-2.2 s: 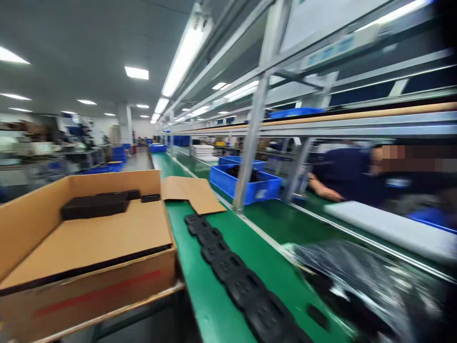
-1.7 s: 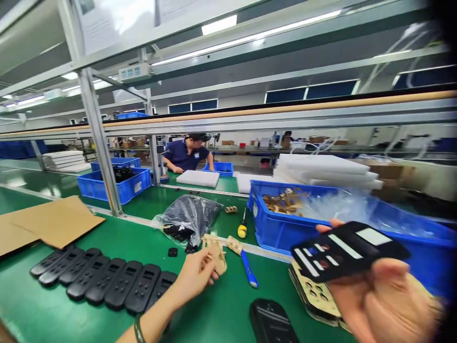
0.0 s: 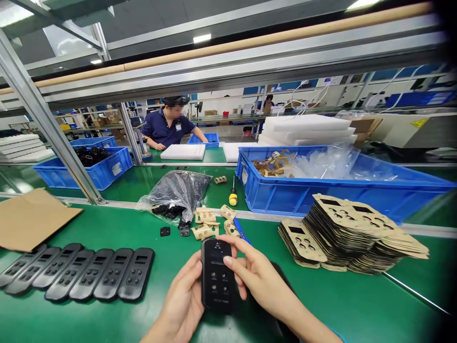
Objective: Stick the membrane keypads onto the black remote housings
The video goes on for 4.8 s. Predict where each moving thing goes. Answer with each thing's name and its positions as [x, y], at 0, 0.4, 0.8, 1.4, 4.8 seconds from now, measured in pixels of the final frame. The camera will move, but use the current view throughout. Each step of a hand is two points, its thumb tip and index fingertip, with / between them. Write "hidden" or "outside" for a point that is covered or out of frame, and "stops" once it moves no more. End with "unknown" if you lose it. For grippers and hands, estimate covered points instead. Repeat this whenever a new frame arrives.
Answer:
black remote housing: [216, 276] [217, 278] [218, 279] [221, 285] hidden
left hand: [203, 260]/[210, 248] [204, 262]/[208, 250] [205, 263]/[208, 250] [210, 270]/[213, 250] unknown

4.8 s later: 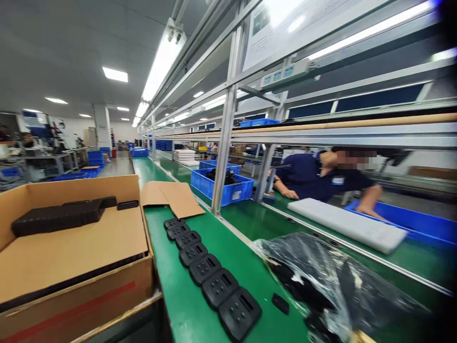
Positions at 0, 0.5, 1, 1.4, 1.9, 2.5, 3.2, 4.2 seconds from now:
black remote housing: [239, 313] [232, 305] outside outside outside outside outside outside

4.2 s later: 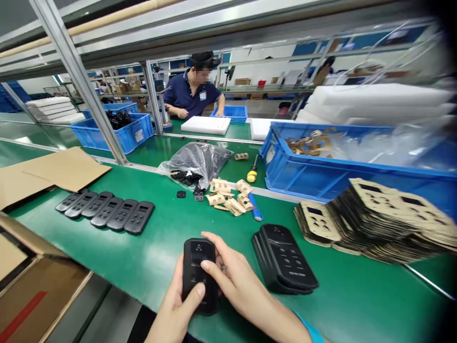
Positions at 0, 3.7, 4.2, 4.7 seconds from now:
black remote housing: [139, 217] [139, 217] [139, 217] [188, 245]
black remote housing: [122, 214] [122, 214] [146, 228] [150, 223]
black remote housing: [106, 212] [106, 212] [129, 224] [131, 220]
black remote housing: [97, 204] [97, 204] [118, 211] [121, 210]
black remote housing: [81, 204] [102, 209] [101, 216] [104, 209]
black remote housing: [70, 201] [76, 208] [85, 215] [91, 206]
left hand: [203, 285]/[190, 247] [98, 204]/[87, 201] [127, 204]/[110, 197] [190, 262]/[187, 224]

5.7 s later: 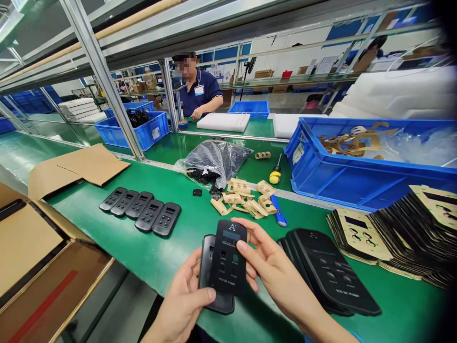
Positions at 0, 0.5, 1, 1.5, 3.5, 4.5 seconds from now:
black remote housing: [214, 275] [218, 277] [219, 275] [222, 275] [337, 269] hidden
black membrane keypad: [229, 257] [223, 272] [220, 273] [222, 272] [392, 307] hidden
left hand: [218, 294]/[209, 247] [203, 260]/[209, 245] [201, 261]/[203, 244] [210, 265]/[210, 242] unknown
right hand: [237, 238]/[232, 221] [230, 248]/[222, 229] [224, 256]/[217, 233] [226, 253]/[221, 233] outside/[343, 277] unknown

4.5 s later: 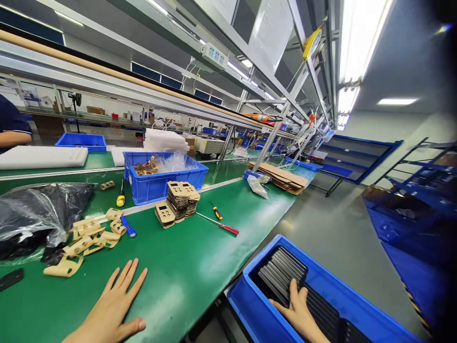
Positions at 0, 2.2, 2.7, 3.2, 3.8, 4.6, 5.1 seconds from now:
black membrane keypad: hidden hidden hidden hidden [162, 215] [107, 282] [104, 280]
bunch of tan backing papers: [87, 240] [112, 173] [139, 170] stops
tan backing paper sheet: hidden hidden hidden hidden [164, 215] [136, 251] [103, 293]
left hand: [141, 318]/[146, 271] [105, 279]/[86, 246] unknown
right hand: [267, 292]/[292, 280] [123, 173]/[118, 169] [98, 161]/[99, 155] [96, 172]/[97, 167] [162, 227]/[161, 223] [107, 298]/[95, 265] [105, 289]/[96, 263]

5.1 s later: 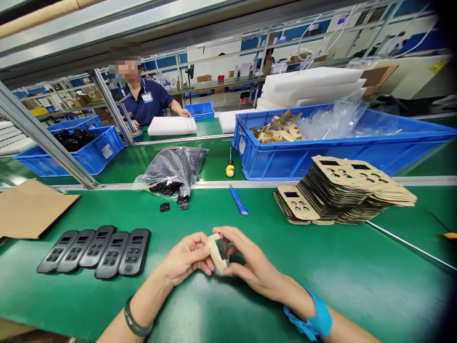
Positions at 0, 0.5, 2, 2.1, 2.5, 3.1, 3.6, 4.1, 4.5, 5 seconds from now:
black remote housing: [134, 252] [136, 247] [208, 232] [209, 242] [215, 244] [219, 247] [220, 247] [221, 248] [222, 251] [221, 246]
black membrane keypad: [222, 252] [268, 212] hidden [254, 231] [251, 237] [226, 242] [222, 247] [223, 248] [222, 251] [222, 246]
tan backing paper sheet: [216, 252] [169, 213] stops
left hand: [211, 247]/[206, 252] [155, 241]/[144, 227] [210, 231]/[206, 226] [211, 241]/[208, 228] [209, 236]/[211, 228] [215, 235]/[216, 229] [213, 235]/[216, 229] [221, 240]/[218, 228] [223, 247]/[219, 227] [227, 248]/[221, 227]
right hand: [225, 266]/[215, 231] [285, 203]/[264, 198] unknown

